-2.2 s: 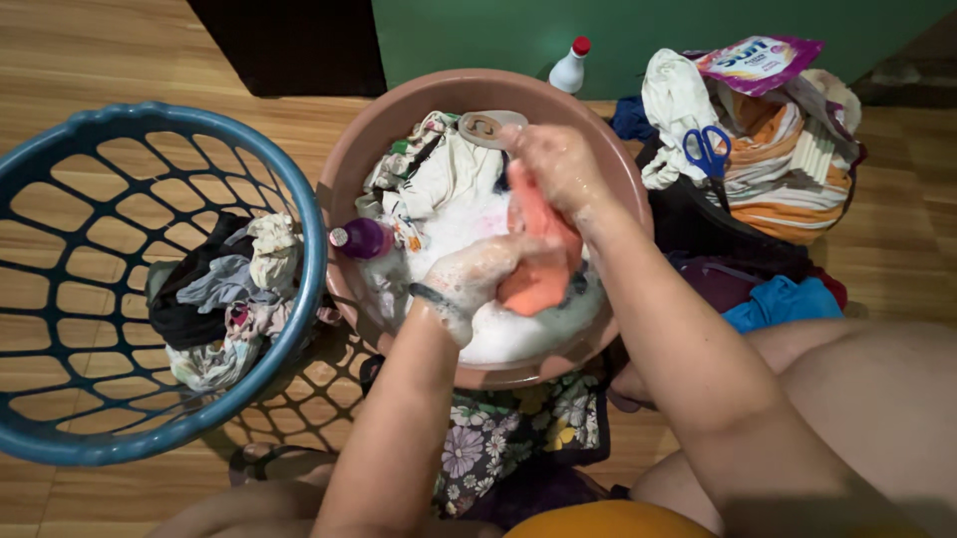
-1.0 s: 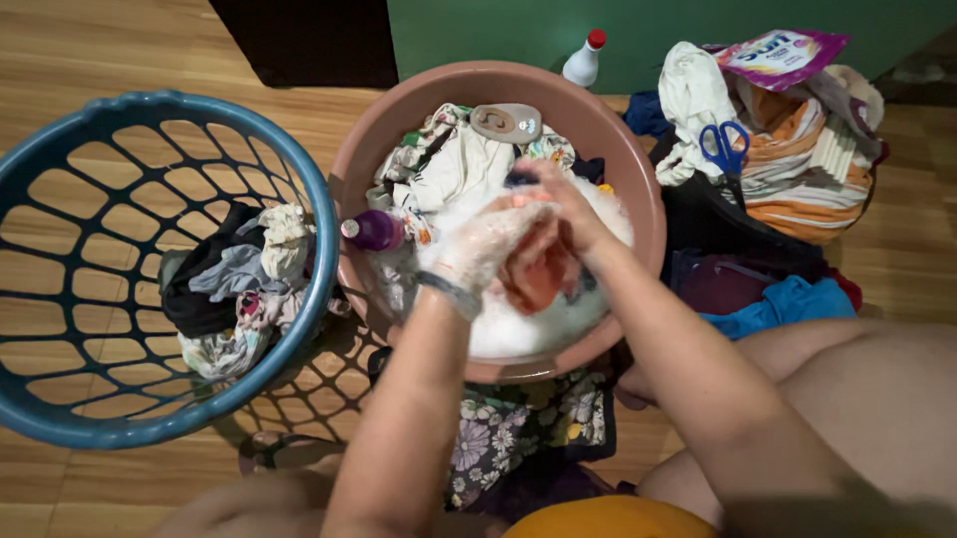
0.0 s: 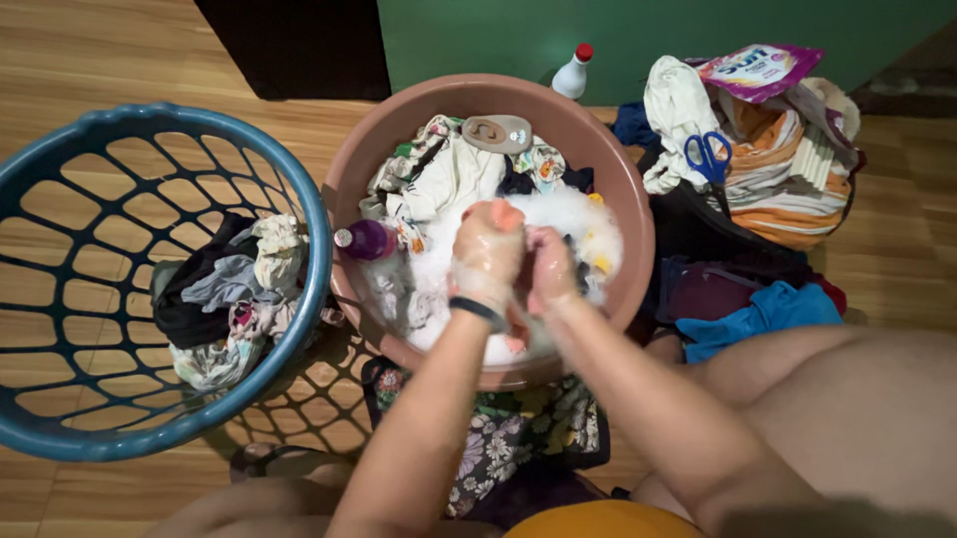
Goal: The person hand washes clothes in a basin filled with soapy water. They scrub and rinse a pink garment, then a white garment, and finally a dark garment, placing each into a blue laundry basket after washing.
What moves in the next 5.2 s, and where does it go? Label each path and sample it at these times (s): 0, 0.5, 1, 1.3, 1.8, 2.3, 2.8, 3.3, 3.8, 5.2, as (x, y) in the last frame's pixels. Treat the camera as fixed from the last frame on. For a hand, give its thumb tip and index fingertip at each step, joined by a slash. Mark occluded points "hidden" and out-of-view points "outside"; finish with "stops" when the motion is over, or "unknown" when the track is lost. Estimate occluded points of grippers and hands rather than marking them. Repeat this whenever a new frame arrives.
salmon-pink garment: (517, 257) (519, 259) (517, 238) (533, 220) (526, 218) (524, 269) (516, 248) (493, 272) (541, 197) (520, 249)
left hand: (514, 217)/(507, 218) (615, 250)/(606, 249) (471, 206)/(475, 204) (439, 191)/(447, 190) (473, 188)/(498, 189) (504, 218)/(521, 227) (504, 228)/(516, 235) (502, 221)/(520, 231) (421, 144)/(479, 172) (508, 235)/(519, 233)
right hand: (534, 232)/(535, 243) (462, 253)/(451, 249) (551, 208)/(542, 209) (642, 140)/(633, 140) (595, 197)/(567, 180) (523, 191)/(517, 196) (515, 215)/(509, 222) (478, 258)/(493, 271) (662, 129)/(631, 154) (508, 221)/(511, 208)

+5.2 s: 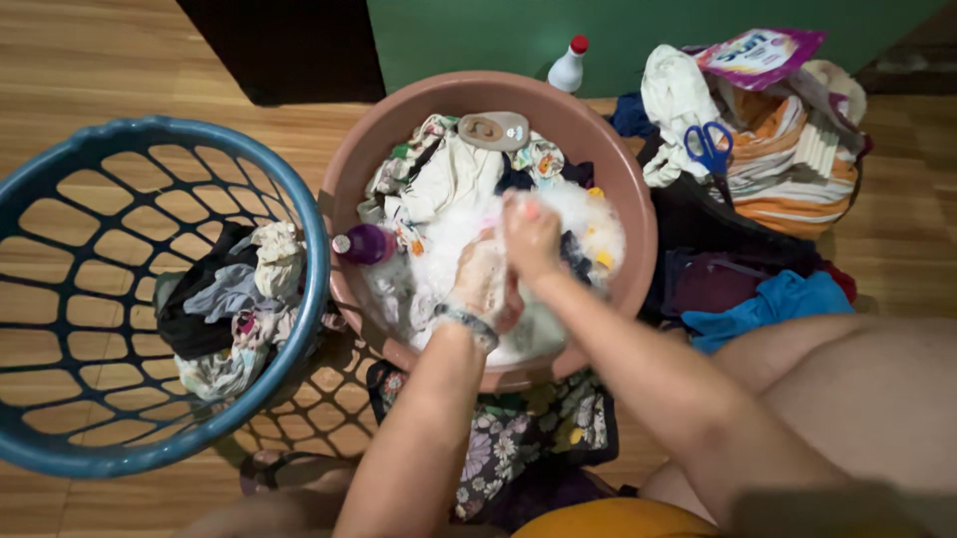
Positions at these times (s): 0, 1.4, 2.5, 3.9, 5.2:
salmon-pink garment: (516, 251) (488, 226) (503, 263) (512, 264) (550, 221)
left hand: (503, 237)/(515, 235) (407, 193)/(460, 192) (497, 242)/(518, 243) (498, 213)/(519, 219) (495, 194)/(502, 202)
right hand: (503, 223)/(505, 210) (557, 168)/(548, 162) (459, 274)/(467, 264) (527, 199)/(530, 200) (589, 179)/(565, 188)

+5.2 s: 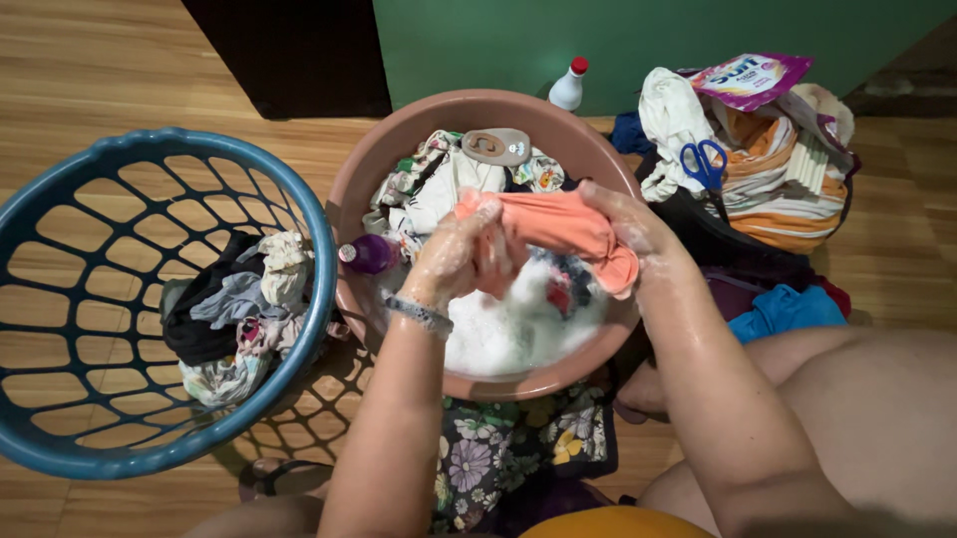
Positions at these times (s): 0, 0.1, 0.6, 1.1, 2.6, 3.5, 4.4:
salmon-pink garment: (547, 227) (544, 233) (525, 232) (523, 247) (531, 235) (539, 239) (483, 275)
left hand: (494, 201)/(501, 208) (484, 202)/(499, 202) (478, 200)/(501, 200) (506, 201)/(521, 206) (487, 189)/(524, 194) (506, 197)/(530, 196) (470, 229)/(497, 228)
right hand: (586, 187)/(562, 196) (576, 197)/(567, 207) (590, 194)/(587, 198) (544, 249)/(548, 237) (570, 161)/(544, 172) (569, 180)/(557, 184) (446, 278)/(450, 265)

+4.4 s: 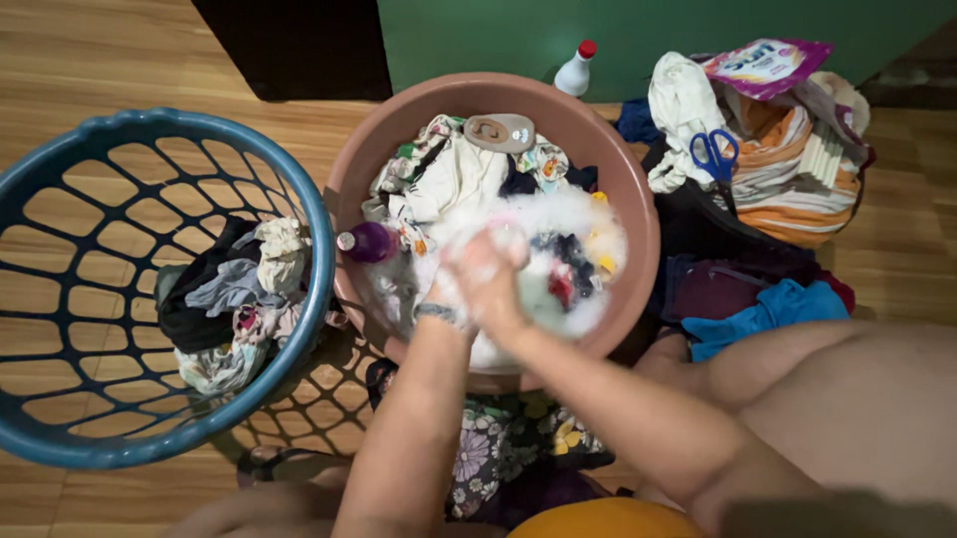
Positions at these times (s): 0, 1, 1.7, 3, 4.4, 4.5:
salmon-pink garment: (486, 266) (532, 212) (530, 219) (517, 269) (529, 214) (512, 216)
left hand: (474, 219)/(501, 219) (434, 177)/(465, 182) (442, 189)/(511, 194) (514, 225)/(529, 236) (486, 171)/(524, 180) (398, 162)/(460, 164)
right hand: (449, 269)/(453, 256) (650, 161)/(633, 166) (623, 156)/(606, 145) (519, 223)/(526, 216) (580, 175)/(572, 170) (588, 161)/(568, 151)

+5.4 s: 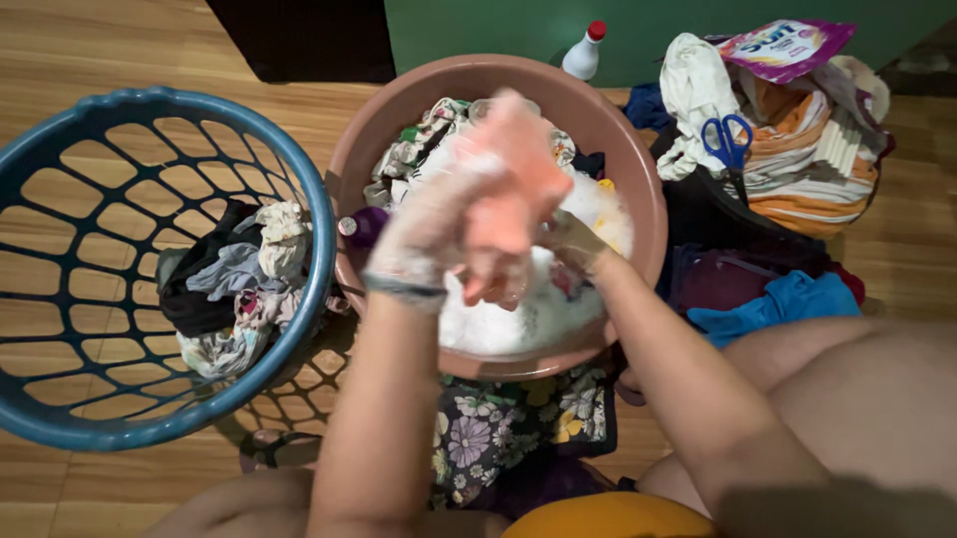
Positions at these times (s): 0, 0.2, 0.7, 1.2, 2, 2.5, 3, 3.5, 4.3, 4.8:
salmon-pink garment: (510, 191) (462, 197) (506, 246) (496, 223) (476, 273) (467, 261) (505, 244) (533, 244) (518, 266) (513, 272)
left hand: (476, 155)/(495, 136) (424, 154)/(447, 152) (497, 197)/(513, 216) (440, 204)/(448, 220) (473, 298)/(470, 297) (476, 291)/(476, 286) (505, 236)/(494, 197) (529, 198)/(530, 195) (522, 257)/(504, 237) (602, 237)/(600, 246)
right hand: (523, 232)/(517, 211) (565, 197)/(560, 198) (517, 182)/(524, 186) (600, 196)/(593, 202) (499, 315)/(501, 297) (491, 299)/(492, 299) (501, 235)/(497, 248) (550, 226)/(548, 236) (495, 227)/(480, 244) (480, 257)/(463, 274)

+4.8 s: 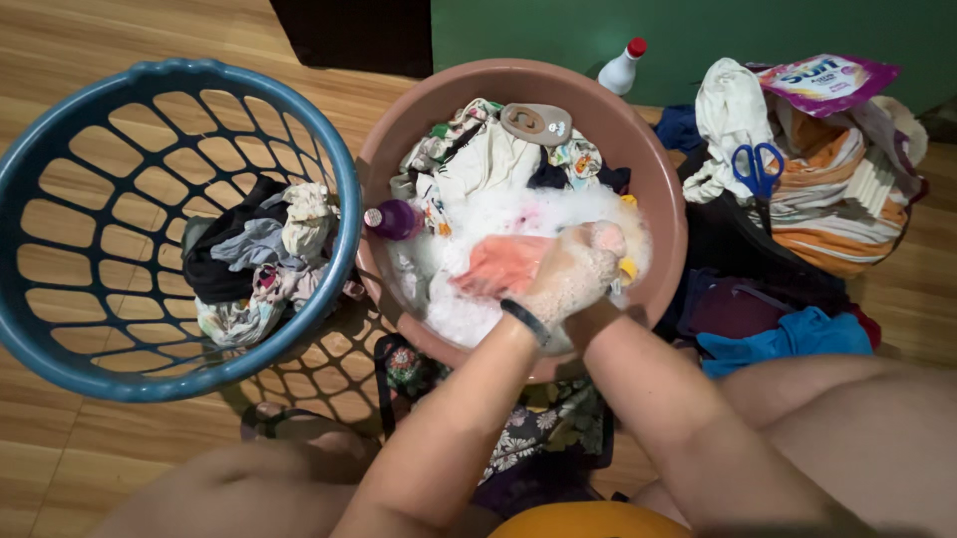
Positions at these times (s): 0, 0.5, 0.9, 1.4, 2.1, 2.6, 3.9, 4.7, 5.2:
salmon-pink garment: (523, 265) (522, 244) (511, 216) (485, 253) (505, 220) (487, 260) (531, 265) (524, 231) (536, 247)
left hand: (615, 237)/(611, 248) (589, 246)/(592, 251) (449, 205)/(476, 199) (497, 214)/(509, 212) (492, 188)/(486, 187) (507, 221)/(523, 221) (549, 211)/(536, 214) (583, 224)/(579, 252) (561, 211)/(570, 219)
right hand: (493, 248)/(474, 263) (500, 230)/(491, 241) (609, 146)/(593, 157) (467, 239)/(478, 228) (526, 241)/(534, 237) (474, 255)/(472, 248) (529, 228)/(511, 236) (501, 218)/(487, 220) (512, 229)/(507, 235)

